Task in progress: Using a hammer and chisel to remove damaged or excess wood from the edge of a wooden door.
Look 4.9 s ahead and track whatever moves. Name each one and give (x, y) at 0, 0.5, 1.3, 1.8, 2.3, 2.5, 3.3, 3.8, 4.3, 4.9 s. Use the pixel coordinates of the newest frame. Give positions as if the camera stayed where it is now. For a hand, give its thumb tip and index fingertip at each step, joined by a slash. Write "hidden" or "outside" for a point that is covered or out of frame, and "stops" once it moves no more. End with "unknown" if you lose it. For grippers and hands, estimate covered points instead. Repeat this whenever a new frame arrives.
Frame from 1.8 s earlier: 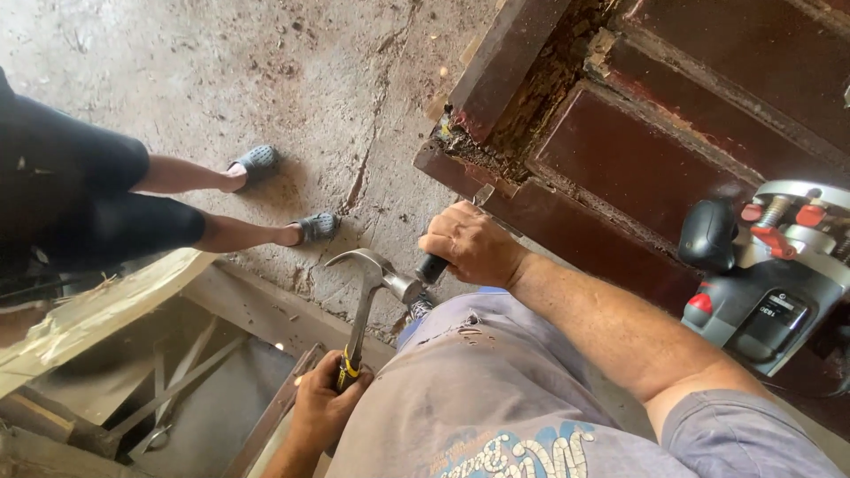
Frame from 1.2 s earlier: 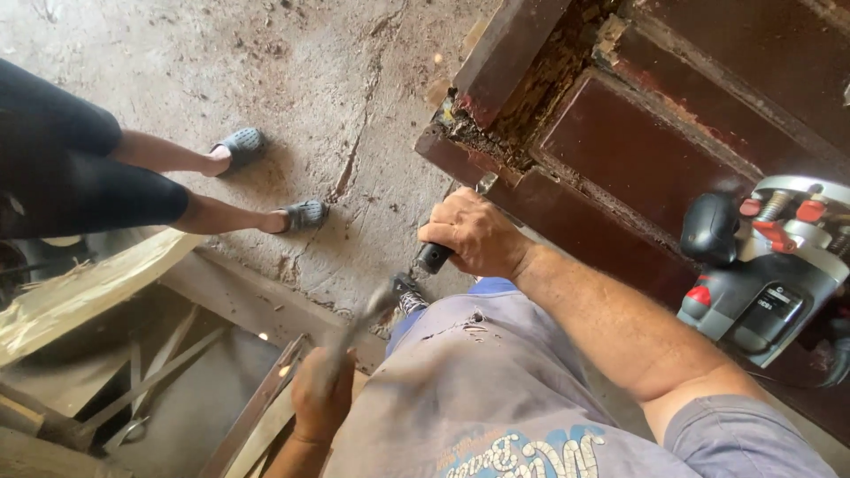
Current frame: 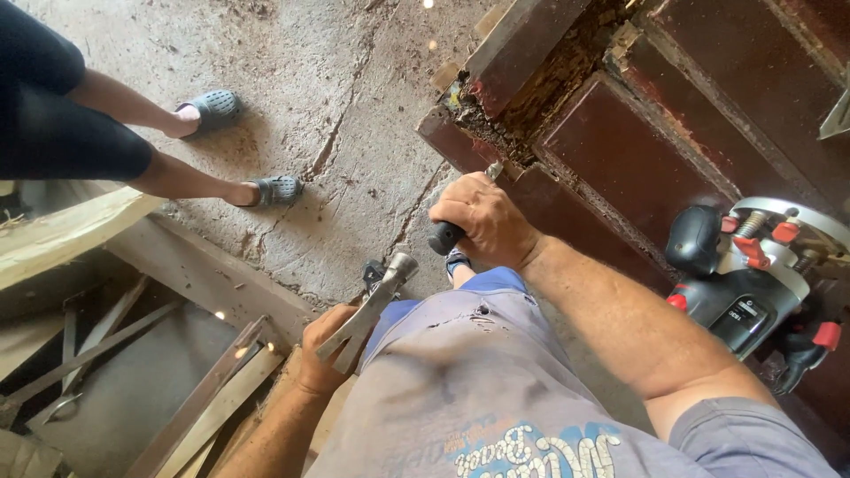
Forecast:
claw hammer with yellow-black handle: (371, 308) (398, 297) (392, 296) (389, 290) (379, 294) (382, 275) (366, 276) (367, 291) (348, 287) (368, 266)
wood chisel with black handle: (449, 234) (457, 227) (464, 223) (444, 234) (440, 217) (443, 210) (439, 213) (432, 221) (426, 225) (438, 204)
left hand: (371, 323)/(367, 318) (388, 316)/(381, 303) (385, 315)/(383, 307) (386, 308)/(374, 312) (378, 308)/(372, 308) (386, 284)/(375, 295) (379, 291)/(366, 311) (381, 292)/(362, 313) (373, 302)/(366, 308) (383, 286)/(372, 302)
right hand: (437, 219)/(431, 225) (449, 215)/(435, 219) (456, 211)/(445, 214) (441, 218)/(428, 222) (432, 203)/(416, 200) (433, 202)/(415, 198) (430, 199)/(418, 202) (423, 203)/(415, 209) (413, 214)/(412, 216) (424, 192)/(413, 194)

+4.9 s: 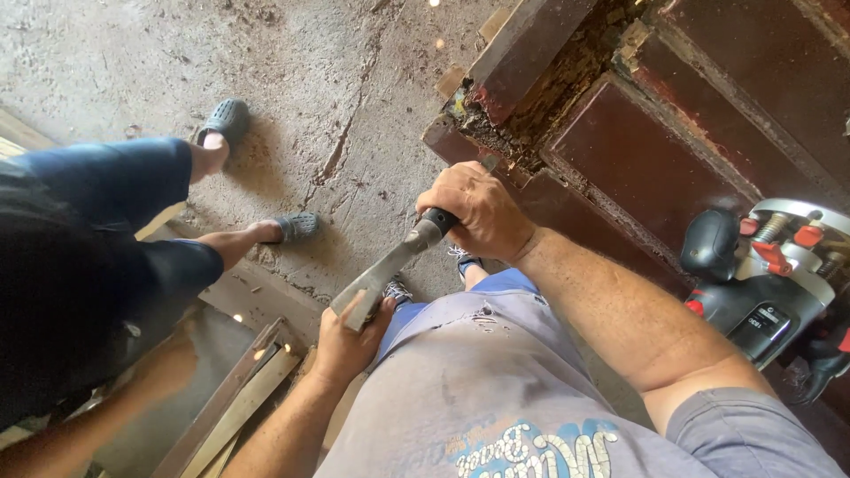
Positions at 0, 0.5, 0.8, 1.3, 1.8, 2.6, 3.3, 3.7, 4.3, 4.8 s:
claw hammer with yellow-black handle: (376, 280) (362, 303) (360, 292) (375, 318) (392, 296) (379, 320) (385, 314) (385, 319) (389, 322) (395, 300)
wood chisel with black handle: (442, 219) (439, 229) (437, 240) (447, 233) (452, 227) (441, 239) (450, 252) (462, 245) stops
left hand: (391, 300)/(381, 315) (387, 303)/(381, 321) (387, 309)/(382, 315) (385, 315)/(372, 335) (396, 307)/(383, 322) (384, 325)/(379, 331) (394, 322)/(382, 336) (389, 319)/(379, 335) (403, 324)/(397, 326) (398, 314)/(387, 329)
right hand: (429, 208)/(417, 211) (426, 212)/(422, 216) (430, 217)/(422, 224) (441, 224)/(427, 218) (425, 235)/(425, 214) (423, 234)/(420, 225) (445, 229)/(432, 237) (456, 235)/(441, 229) (452, 226)/(441, 226) (449, 226)/(441, 227)

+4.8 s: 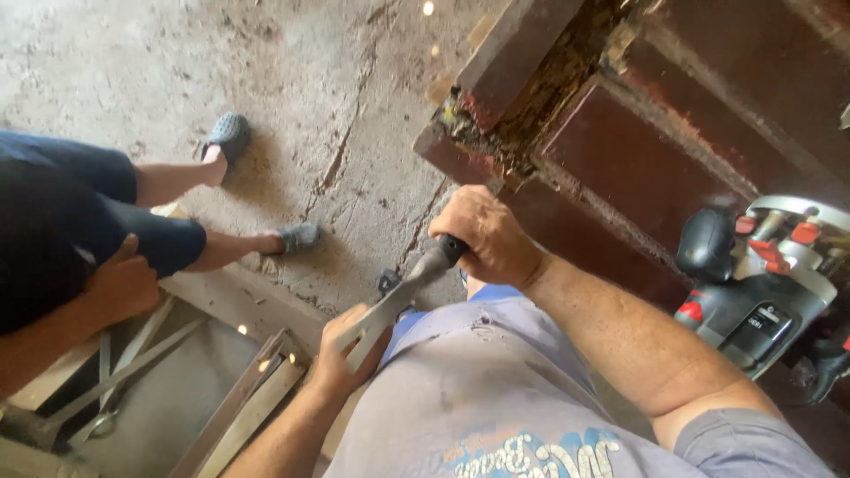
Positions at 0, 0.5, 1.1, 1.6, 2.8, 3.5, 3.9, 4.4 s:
claw hammer with yellow-black handle: (386, 308) (374, 316) (378, 326) (376, 321) (385, 310) (382, 308) (379, 309) (377, 336)
wood chisel with black handle: (452, 247) (447, 274) (438, 260) (437, 247) (441, 245) (431, 247) (430, 255) (434, 257)
right hand: (437, 234)/(428, 235) (435, 250)/(432, 257) (432, 246)/(417, 243) (429, 240)/(417, 234) (422, 233)/(419, 235) (422, 235)/(418, 240) stops

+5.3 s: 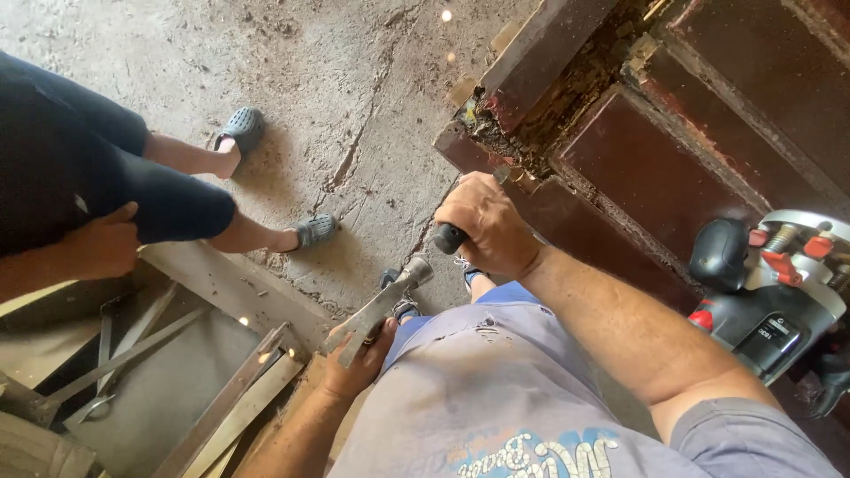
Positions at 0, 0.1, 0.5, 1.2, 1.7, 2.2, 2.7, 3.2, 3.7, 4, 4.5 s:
claw hammer with yellow-black handle: (375, 311) (376, 312) (384, 305) (380, 288) (386, 298) (372, 310) (378, 297) (385, 294) (380, 303) (373, 304) (368, 308)
wood chisel with black handle: (452, 235) (453, 237) (448, 234) (445, 230) (442, 232) (443, 230) (440, 236) (439, 236) (443, 246) (438, 250) (437, 242)
left hand: (392, 322)/(393, 322) (393, 320)/(389, 331) (398, 313)/(389, 323) (397, 300)/(387, 315) (393, 305)/(387, 318) (384, 305)/(378, 320) (390, 308)/(388, 310) (398, 307)/(385, 324) stops
right hand: (442, 228)/(440, 225) (444, 227)/(439, 223) (442, 226)/(435, 221) (436, 213)/(429, 217) (441, 221)/(431, 217) (437, 216)/(436, 217) (433, 227)/(434, 223) (439, 222)/(427, 219) (439, 224)/(435, 227) (423, 230)/(424, 235) (433, 221)/(421, 229)

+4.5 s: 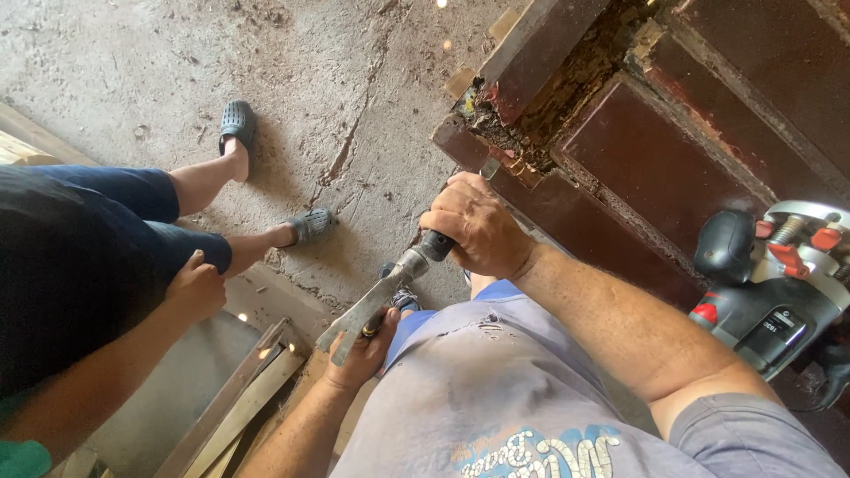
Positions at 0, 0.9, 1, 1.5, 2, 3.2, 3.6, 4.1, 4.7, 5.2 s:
claw hammer with yellow-black handle: (368, 307) (372, 291) (363, 302) (370, 293) (374, 288) (366, 309) (373, 303) (378, 304) (380, 306) (381, 314)

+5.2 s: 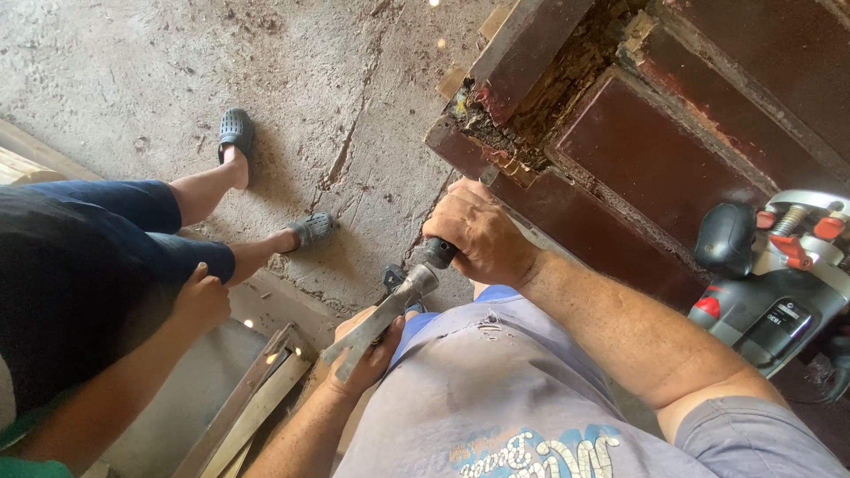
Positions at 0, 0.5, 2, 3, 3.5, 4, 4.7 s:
claw hammer with yellow-black handle: (379, 320) (386, 307) (379, 342) (390, 316) (398, 320) (395, 316) (365, 303)
wood chisel with black handle: (441, 250) (438, 243) (445, 242) (455, 251) (458, 245) (454, 260) (445, 283)
left hand: (401, 317)/(392, 335) (400, 314)/(392, 329) (398, 330)/(394, 328) (403, 317)/(391, 337) (405, 324)/(398, 324) (400, 326)/(394, 333) (370, 344)/(347, 365)
right hand: (433, 231)/(425, 237) (428, 225)/(421, 229) (434, 224)/(426, 230) (446, 230)/(436, 236) (445, 226)/(438, 232) (448, 239)/(439, 246) (436, 268)/(433, 267)

